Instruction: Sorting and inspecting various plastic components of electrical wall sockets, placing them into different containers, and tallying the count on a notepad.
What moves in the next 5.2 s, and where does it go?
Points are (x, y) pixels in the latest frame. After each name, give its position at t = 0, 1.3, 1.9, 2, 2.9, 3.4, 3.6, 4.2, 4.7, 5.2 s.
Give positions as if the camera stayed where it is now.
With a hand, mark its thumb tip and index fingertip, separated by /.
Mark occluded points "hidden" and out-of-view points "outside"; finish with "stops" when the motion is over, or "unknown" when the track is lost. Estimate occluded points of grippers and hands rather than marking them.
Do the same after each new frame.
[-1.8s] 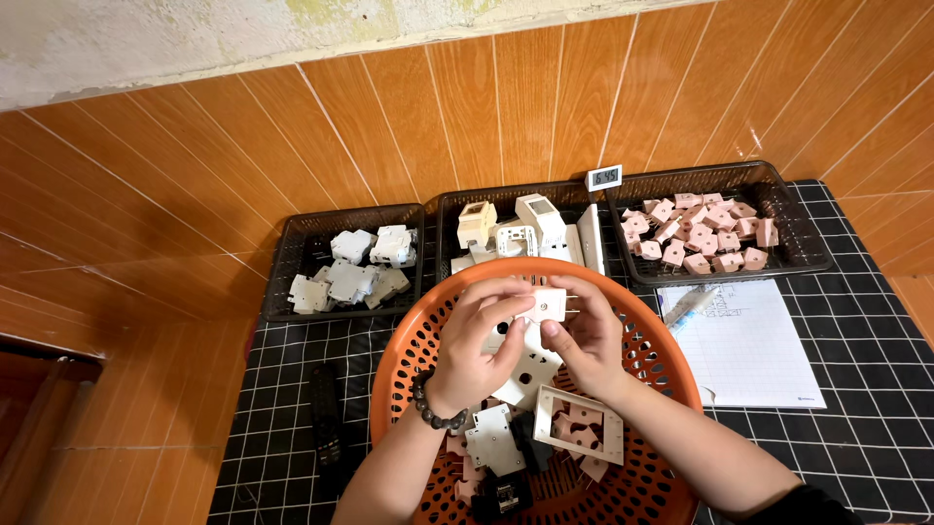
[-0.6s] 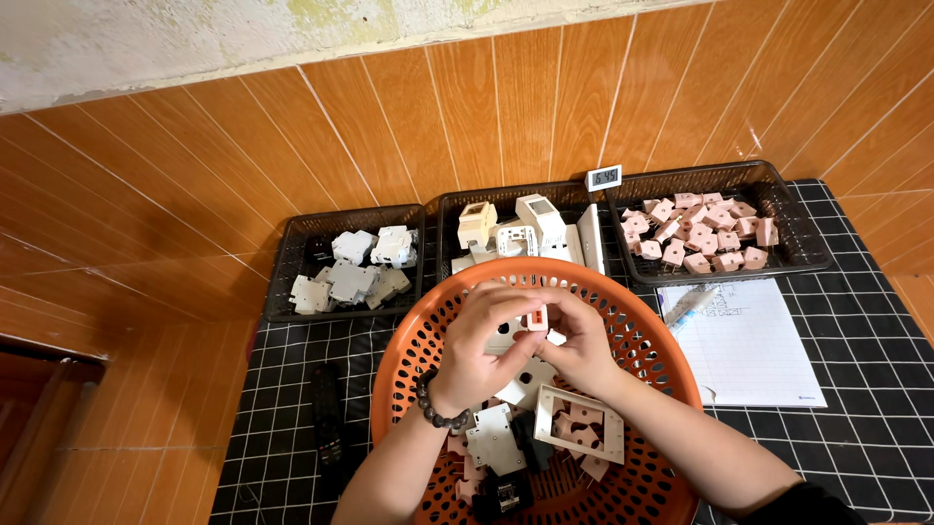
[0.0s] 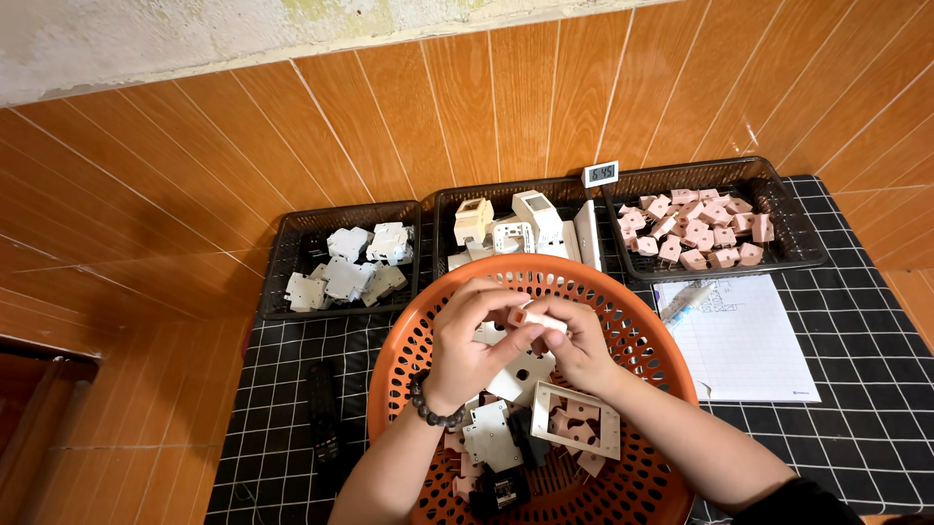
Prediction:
blue and white pen: (687, 303) (804, 352) (809, 330) (803, 328) (791, 329) (790, 334) (785, 334) (777, 341) (675, 313) (675, 313)
left hand: (537, 322)/(524, 293) (455, 261)/(456, 250) (456, 266)/(459, 256) (458, 267)/(461, 258) (463, 268)/(468, 263) (470, 270)/(473, 265) (467, 271)/(472, 262) (474, 269)/(478, 264) (481, 268)/(487, 261) (490, 270)/(497, 266)
right hand: (544, 329)/(516, 326) (774, 318)/(776, 326) (750, 302)/(757, 309) (740, 301)/(746, 309) (745, 308)/(755, 318) (740, 308)/(751, 321) (734, 304)/(740, 312) (730, 305)/(741, 314) (683, 330)/(666, 330) (588, 430)/(564, 419)

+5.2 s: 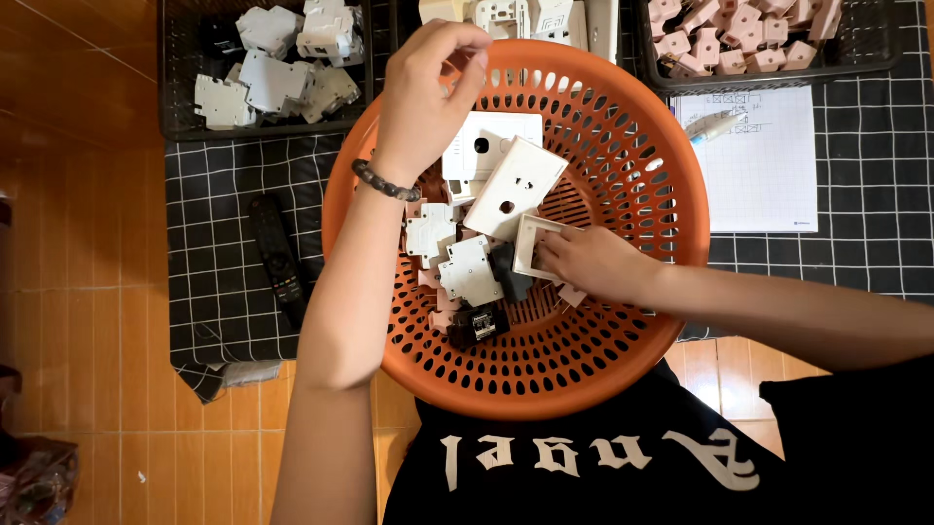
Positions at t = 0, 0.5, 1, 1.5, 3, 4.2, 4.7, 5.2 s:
pink plug adapter: hidden hidden (574, 159) (579, 135) (575, 128) (566, 112) (569, 126) (560, 138)
left hand: (478, 54)/(489, 46) (492, 60)/(498, 46) (535, 230)/(564, 124) (569, 158)/(575, 86) (564, 152)/(560, 81) (561, 141)/(551, 68) (556, 145)/(579, 88) (541, 123)/(588, 88)
right hand: (573, 263)/(548, 252) (562, 242)/(560, 228) (599, 129)/(573, 128) (636, 121)/(586, 115) (610, 113)/(575, 145) (593, 105)/(547, 121) (602, 114)/(556, 126) (572, 162)/(525, 104)

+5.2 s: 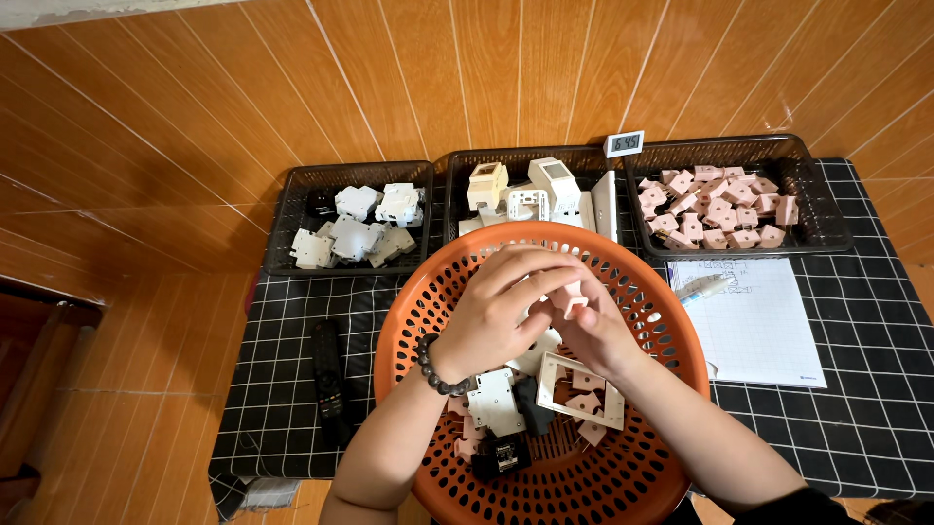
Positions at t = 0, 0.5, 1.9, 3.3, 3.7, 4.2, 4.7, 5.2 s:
pink plug adapter: (569, 298) (567, 275) (567, 281) (566, 276) (567, 280) (565, 287) stops
left hand: (552, 290)/(582, 273) (559, 295)/(563, 253) (550, 294)/(573, 260) (552, 291)/(566, 254) (558, 296)/(564, 255) (560, 298)/(558, 263) (559, 300)/(581, 276) (557, 302)/(579, 273)
right hand: (582, 314)/(544, 267) (605, 267)/(552, 276) (564, 288)/(539, 288) (599, 288)/(595, 256) (594, 274)/(579, 257) (591, 283)/(581, 285) (610, 275)/(570, 270) (599, 283)/(587, 283)

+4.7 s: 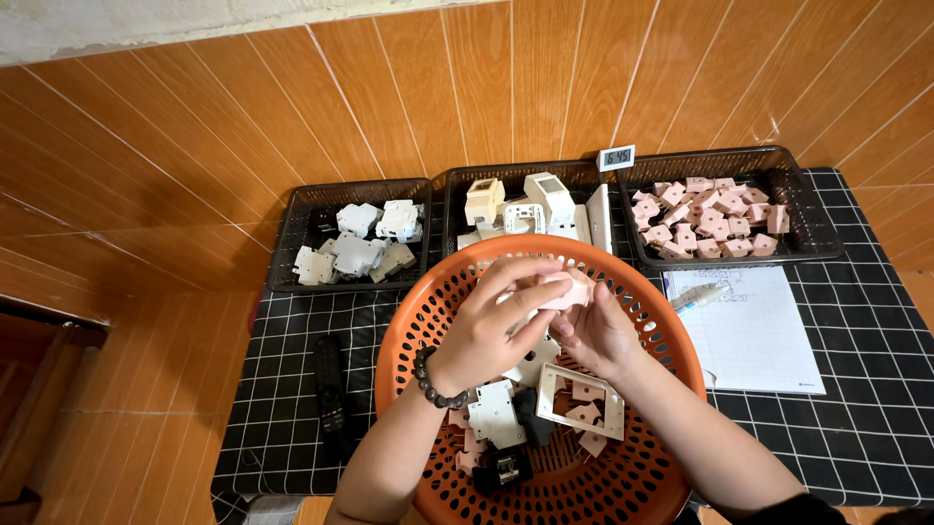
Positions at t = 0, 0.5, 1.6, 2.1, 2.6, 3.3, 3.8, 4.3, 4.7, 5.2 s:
pink plug adapter: (568, 290) (567, 294) (555, 298) (559, 290) (570, 284) (557, 288) (566, 276) (689, 209) hidden hidden
blue and white pen: (699, 298) (699, 298) (699, 298) (699, 298) (699, 298) (699, 298) (699, 298) (699, 298) (689, 308) (783, 335)
left hand: (554, 307)/(573, 284) (552, 309)/(571, 280) (543, 299)/(562, 279) (557, 303)/(556, 261) (542, 293)/(552, 283) (538, 291)/(539, 295) (547, 286)/(550, 272) (522, 266)/(530, 257) (514, 261)/(524, 251) (512, 262)/(523, 258)
right hand: (604, 283)/(565, 279) (594, 291)/(583, 292) (624, 269)/(569, 260) (592, 285)/(563, 277) (591, 285)/(568, 262) (563, 310)/(574, 265) (588, 288)/(576, 244) (702, 213)/(694, 222) (695, 308)/(671, 292) (761, 300)/(773, 313)

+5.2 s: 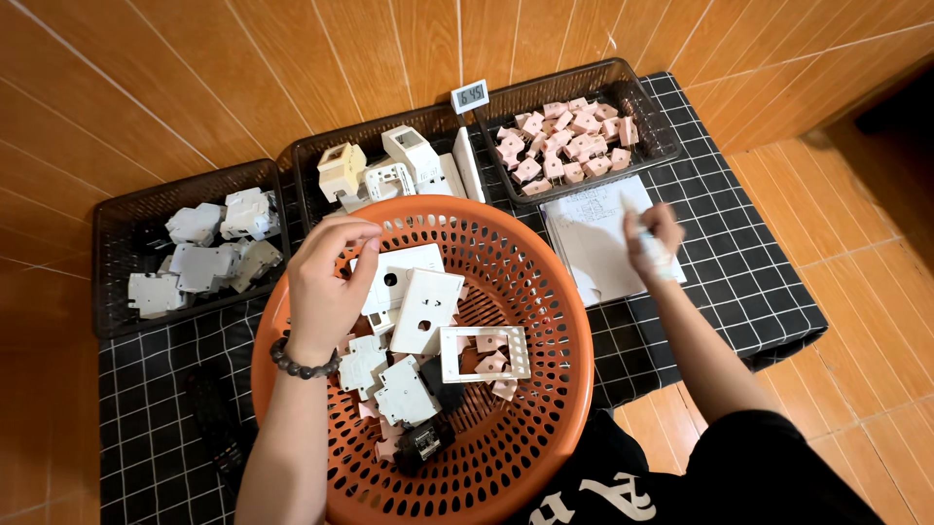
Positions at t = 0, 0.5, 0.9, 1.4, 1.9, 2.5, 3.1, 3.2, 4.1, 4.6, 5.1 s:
blue and white pen: (647, 241) (670, 220) (660, 213) (651, 214) (641, 229) (588, 224) stops
white wall socket faceplate: (428, 312) (428, 312) (428, 312) (428, 312) (428, 312) (428, 312) (422, 317) (426, 313) (463, 270) (438, 299) (485, 272)
left hand: (372, 236)/(382, 229) (371, 231)/(382, 224) (374, 230)/(386, 224) (377, 232)/(387, 227) (379, 231)/(388, 226) (380, 227)/(386, 220) (363, 230)/(367, 226) (365, 233)/(365, 224) (426, 380)/(340, 244) (415, 411)/(309, 307) (428, 315)/(360, 222)
right hand: (631, 210)/(642, 219) (632, 210)/(626, 202) (626, 199)/(616, 201) (617, 201)/(607, 198) (619, 205)/(617, 192) (578, 220)/(571, 207) (424, 312)/(388, 270) (443, 298)/(418, 269) (504, 218)/(484, 208) (475, 274)/(432, 228) (481, 276)/(422, 263)

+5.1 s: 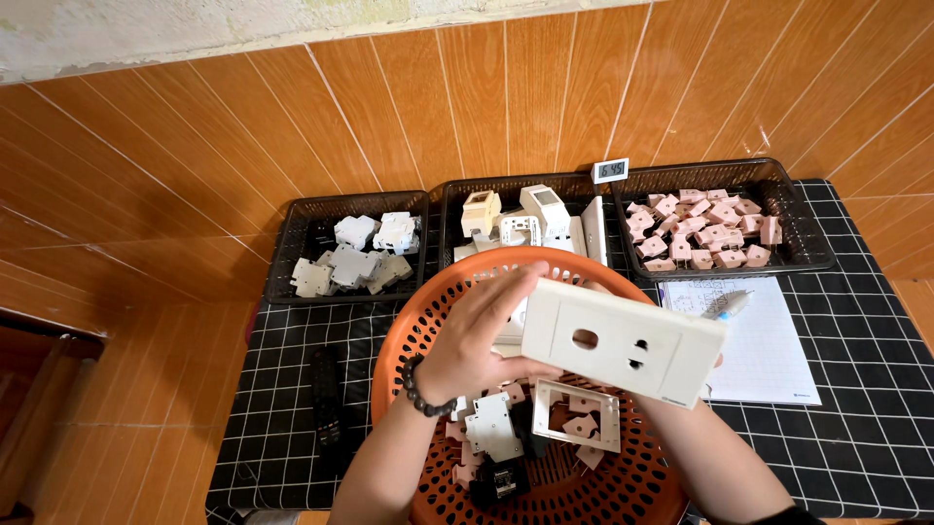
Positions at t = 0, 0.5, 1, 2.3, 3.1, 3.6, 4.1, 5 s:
white wall socket faceplate: (620, 344) (584, 323) (610, 305) (587, 308) (586, 300) (598, 301) (605, 281) (587, 294)
left hand: (561, 370)/(534, 274) (537, 367)/(503, 292) (532, 330)/(537, 323) (525, 320)/(516, 299) (506, 302)/(502, 259) (545, 314)/(521, 239) (552, 339)/(524, 249) (533, 323)/(512, 303)
right hand: (612, 347)/(551, 319) (633, 335)/(578, 342) (648, 316)/(604, 334) (638, 307)/(529, 327) (671, 284)/(579, 292) (683, 295)/(583, 281) (668, 263)/(588, 267) (664, 280)/(560, 304)

